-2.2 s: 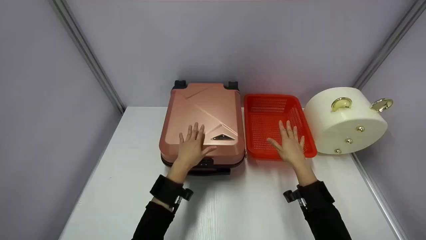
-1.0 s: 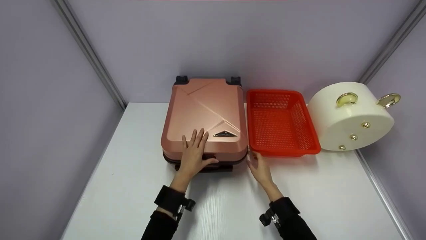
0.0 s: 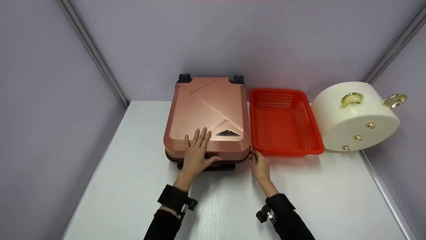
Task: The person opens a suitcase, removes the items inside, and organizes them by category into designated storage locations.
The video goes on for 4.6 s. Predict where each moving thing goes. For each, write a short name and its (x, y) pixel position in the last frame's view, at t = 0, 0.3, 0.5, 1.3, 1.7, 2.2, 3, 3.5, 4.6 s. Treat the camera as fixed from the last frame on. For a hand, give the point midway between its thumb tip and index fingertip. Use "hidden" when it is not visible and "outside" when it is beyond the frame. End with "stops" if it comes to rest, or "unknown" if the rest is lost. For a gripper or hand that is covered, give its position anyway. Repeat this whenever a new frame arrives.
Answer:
right hand: (250, 155) (250, 157) (250, 159) (241, 170) (236, 171) (231, 171) (226, 171) (233, 152) (213, 144)

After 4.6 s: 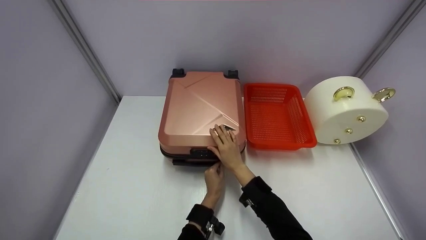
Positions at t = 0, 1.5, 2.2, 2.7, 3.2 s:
left hand: (222, 163) (168, 162) (154, 151) (154, 140) (155, 128)

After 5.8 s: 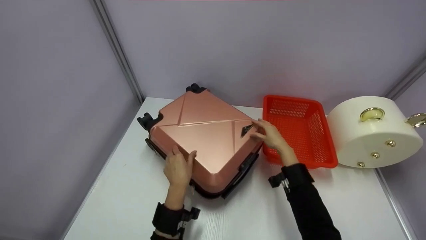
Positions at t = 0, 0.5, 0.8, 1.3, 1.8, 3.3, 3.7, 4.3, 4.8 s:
left hand: (185, 148) (169, 113) (168, 113) (164, 117) (160, 125) (206, 159) (234, 177) stops
right hand: (249, 127) (213, 164) (207, 167) (211, 164) (225, 155) (232, 139) (229, 144) stops

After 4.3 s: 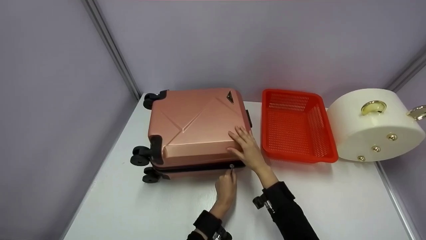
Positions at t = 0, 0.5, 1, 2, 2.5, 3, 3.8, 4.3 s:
left hand: (232, 173) (230, 175) (225, 175) (174, 182) (158, 181) (147, 174) (142, 167) (127, 161)

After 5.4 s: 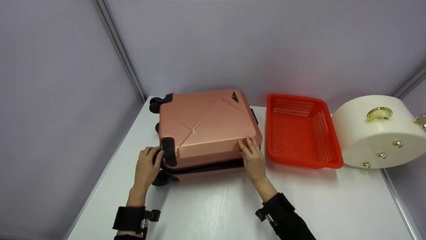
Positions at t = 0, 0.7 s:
left hand: (161, 150) (198, 170)
right hand: (239, 147) (252, 125)

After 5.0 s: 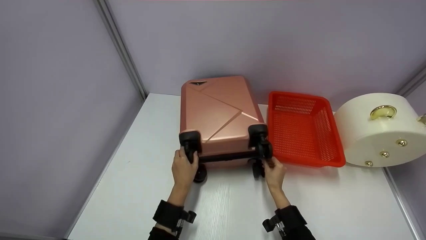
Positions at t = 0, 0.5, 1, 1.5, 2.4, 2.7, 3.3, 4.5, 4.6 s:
left hand: (189, 149) (189, 149) (189, 149) (189, 149) (216, 168) (216, 165) (204, 169) (174, 149) (174, 147)
right hand: (263, 159) (256, 163) (230, 167) (212, 169) (257, 147) (261, 146) stops

